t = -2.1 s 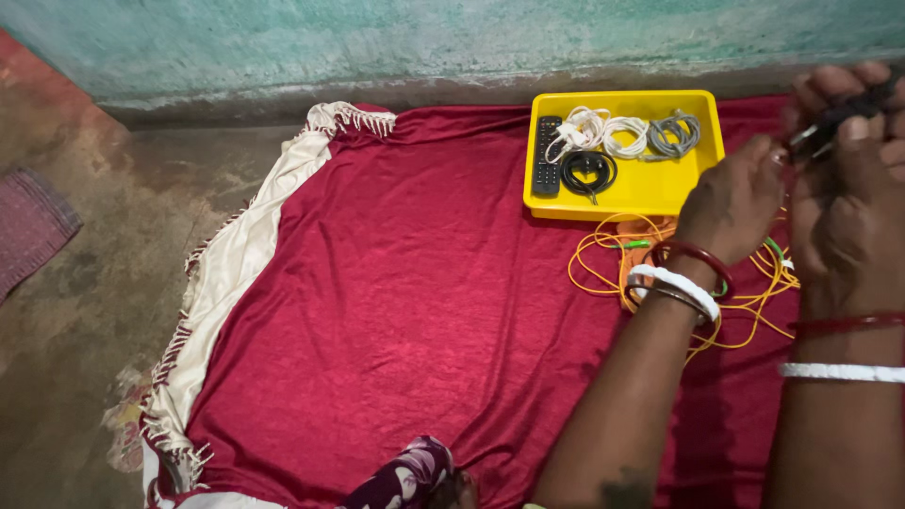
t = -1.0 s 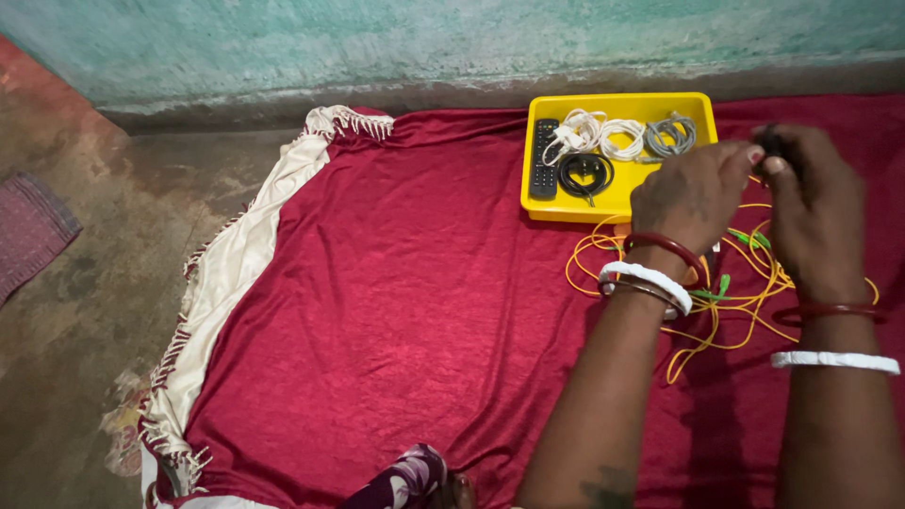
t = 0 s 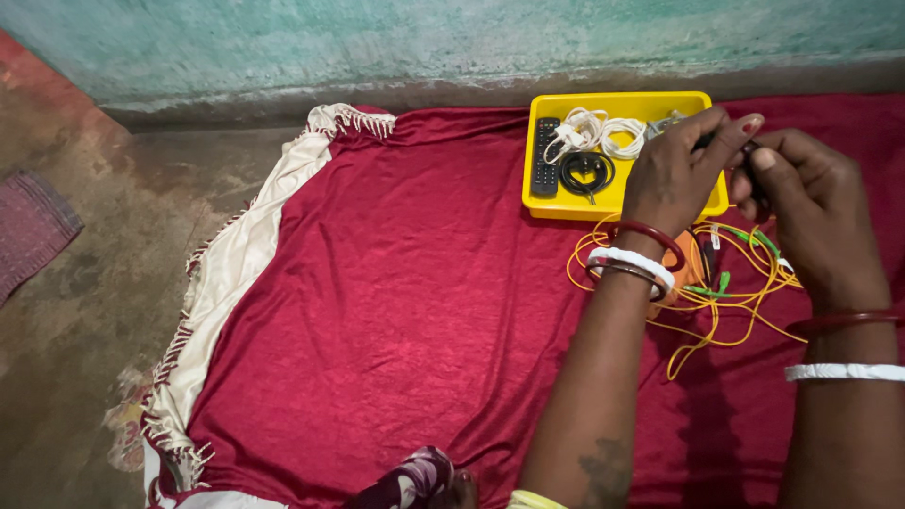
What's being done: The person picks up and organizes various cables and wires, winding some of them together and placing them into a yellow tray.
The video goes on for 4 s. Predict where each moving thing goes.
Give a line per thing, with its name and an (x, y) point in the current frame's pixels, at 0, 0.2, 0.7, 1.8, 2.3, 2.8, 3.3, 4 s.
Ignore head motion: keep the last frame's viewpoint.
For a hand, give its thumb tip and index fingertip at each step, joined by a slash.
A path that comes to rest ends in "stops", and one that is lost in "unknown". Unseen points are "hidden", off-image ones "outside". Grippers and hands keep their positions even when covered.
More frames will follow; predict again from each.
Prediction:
small black cable: (744, 153) (744, 158) (778, 154) (830, 111) (820, 117) (760, 162) (759, 161) (799, 131)
left hand: (753, 120)/(727, 149) (740, 127)/(725, 150) (723, 124)/(726, 136) (776, 170)/(776, 174) (788, 169)/(785, 167) (765, 135)/(740, 142) (731, 113)/(727, 123) (744, 153)/(749, 143)
right hand: (758, 154)/(739, 167) (754, 155)/(734, 169) (800, 135)/(765, 158) (840, 120)/(840, 89) (795, 128)/(812, 97) (776, 139)/(758, 159) (783, 136)/(742, 157) (837, 128)/(801, 124)

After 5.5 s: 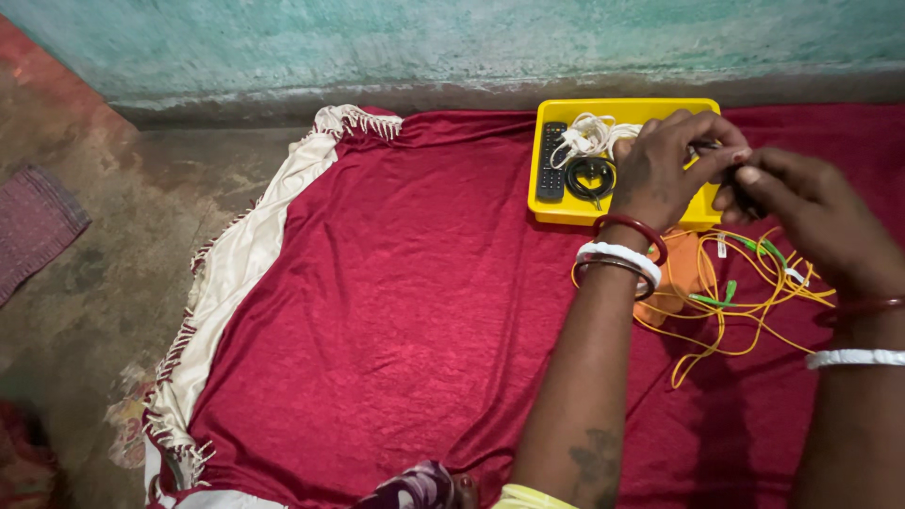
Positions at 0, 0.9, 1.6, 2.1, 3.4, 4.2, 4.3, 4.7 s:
small black cable: (738, 181) (803, 137) (821, 142) (808, 143) (734, 166) (727, 150) stops
left hand: (742, 155)/(729, 149) (750, 178)/(750, 174) (761, 197)/(769, 190) (776, 192)/(763, 188) (721, 158)/(712, 148) (735, 158)/(723, 133) (734, 160)/(711, 121) (739, 168)/(723, 139)
right hand: (749, 174)/(723, 178) (843, 133)/(806, 131) (813, 137)/(828, 110) (782, 157)/(796, 130) (779, 142)/(724, 149) (764, 147)/(709, 174) (762, 154)/(705, 172) (772, 153)/(705, 156)

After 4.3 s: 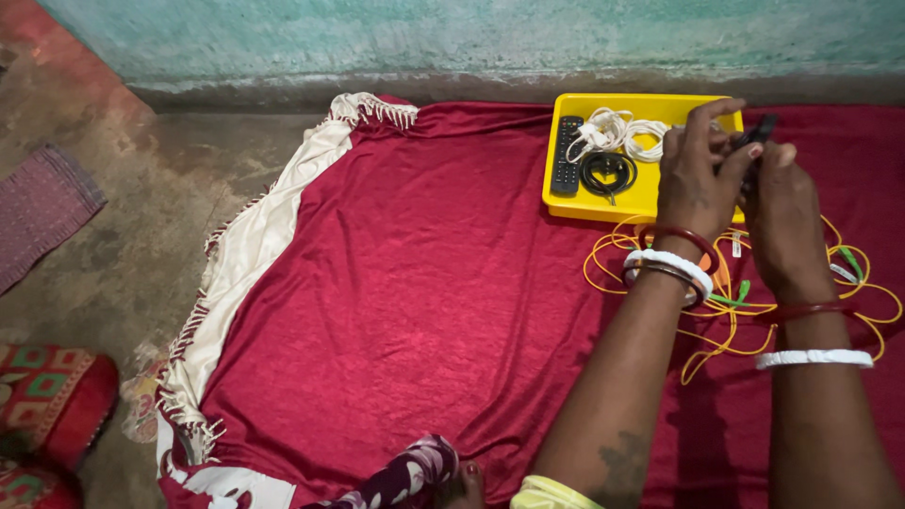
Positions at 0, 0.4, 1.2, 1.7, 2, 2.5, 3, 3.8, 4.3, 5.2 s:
small black cable: (752, 141) (750, 145) (750, 146) (743, 153) (735, 152) (741, 155) (733, 168) (750, 168) (750, 167) (734, 177)
left hand: (757, 152)/(735, 112) (760, 162)/(745, 132) (764, 167)/(747, 133) (760, 164)/(731, 133) (751, 162)/(726, 130) (748, 172)/(729, 134) (751, 176)/(733, 144) (761, 182)/(759, 147) (740, 165)/(746, 145) (717, 179)/(744, 154)
right hand: (788, 146)/(725, 164) (799, 144)/(726, 147) (806, 146)/(730, 145) (783, 147)/(727, 164) (768, 142)/(740, 186) (768, 155)/(762, 157) (753, 157)/(755, 165) (772, 166)/(780, 157) (758, 174)/(776, 160) (765, 170)/(754, 171)

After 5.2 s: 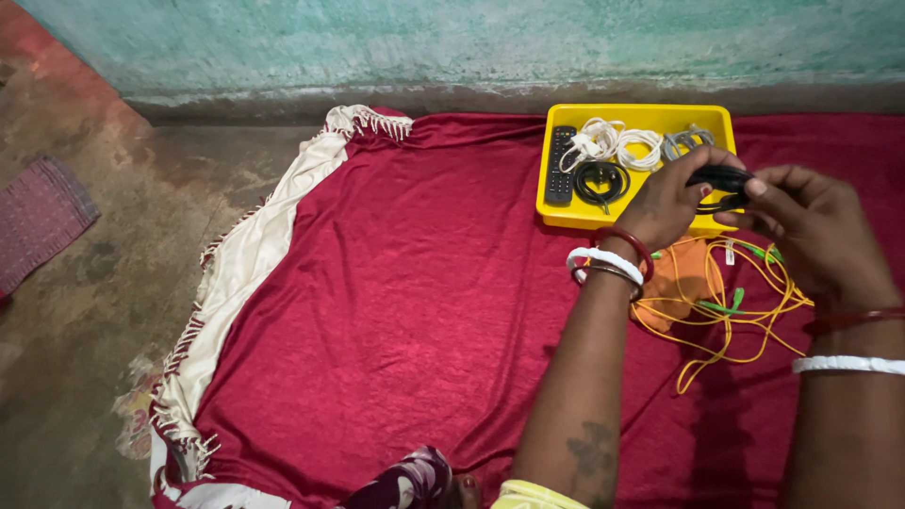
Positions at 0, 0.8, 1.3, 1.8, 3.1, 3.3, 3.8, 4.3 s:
small black cable: (721, 187) (693, 180) (695, 190) (695, 197) (700, 197) (707, 194) (692, 190) (689, 193)
left hand: (704, 189)/(730, 165) (689, 172)/(675, 161) (691, 188)/(678, 173) (678, 190)/(674, 176) (685, 182)/(670, 176) (698, 184)/(683, 176) (681, 186)/(666, 172) (670, 194)/(666, 180)
right hand: (750, 180)/(740, 181) (709, 190)/(730, 164) (719, 200)/(730, 180) (718, 199)/(725, 186) (723, 192)/(726, 187) (731, 190)/(734, 186) (717, 198)/(717, 186) (713, 202)/(713, 189)

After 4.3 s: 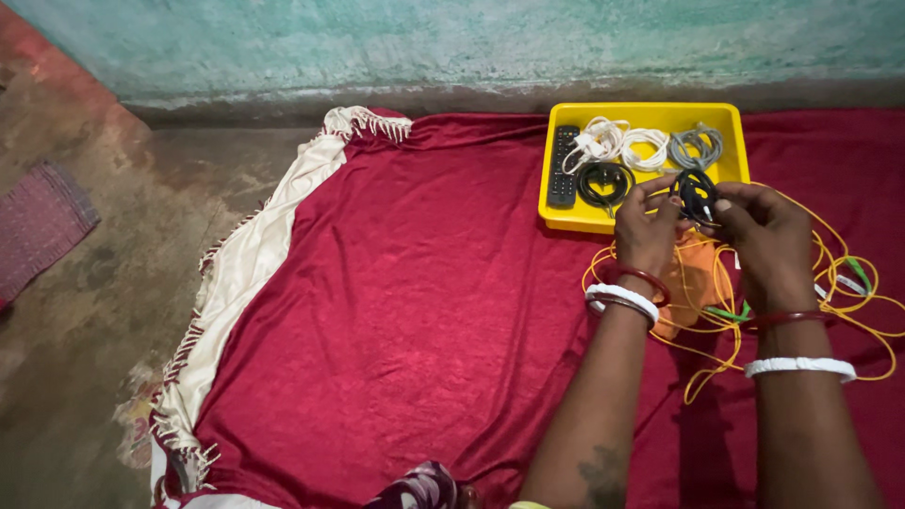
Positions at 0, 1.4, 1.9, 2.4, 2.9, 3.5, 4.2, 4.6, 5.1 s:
small black cable: (696, 197) (669, 185) (661, 188) (659, 184) (659, 185) (669, 180) (647, 191) stops
yellow cable with green connectors: (723, 310) (723, 310) (723, 310) (723, 310) (723, 310) (723, 310) (723, 310) (735, 288) (740, 281)
left hand: (676, 198)/(671, 183) (650, 188)/(651, 170) (656, 192)/(649, 178) (670, 203)/(656, 181) (651, 194)/(643, 172) (658, 165)/(647, 158) (692, 219)/(681, 220) (661, 266)/(640, 248) (669, 248)/(662, 243)
right hand: (721, 206)/(720, 192) (682, 200)/(680, 183) (677, 206)/(675, 190) (677, 208)/(676, 187) (670, 204)/(680, 179) (685, 184)/(689, 172) (725, 229)/(720, 223) (652, 272)/(654, 255) (686, 235)/(680, 260)

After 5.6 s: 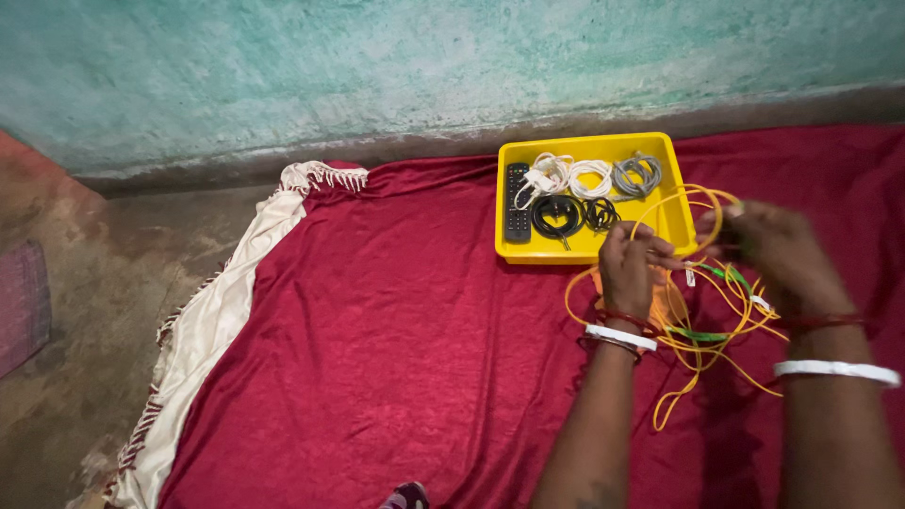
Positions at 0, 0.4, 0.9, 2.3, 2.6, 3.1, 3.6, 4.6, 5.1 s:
yellow cable with green connectors: (693, 269) (713, 272) (771, 145) (750, 168) (824, 117) (719, 169) (769, 128) (706, 188) (722, 164)
left hand: (642, 238)/(647, 235) (679, 211)/(677, 217) (750, 179)/(758, 188) (695, 155)/(711, 172) (738, 223)/(752, 230) (676, 148)/(683, 167) (701, 157)/(714, 159) (679, 158)/(685, 160) (673, 155)/(688, 161)
right hand: (729, 207)/(711, 221) (756, 196)/(741, 213) (856, 124)/(798, 137) (814, 158)/(749, 138) (838, 107)/(834, 62) (747, 174)/(742, 203) (831, 120)/(768, 90) (761, 186)/(713, 191) (797, 148)/(725, 128)

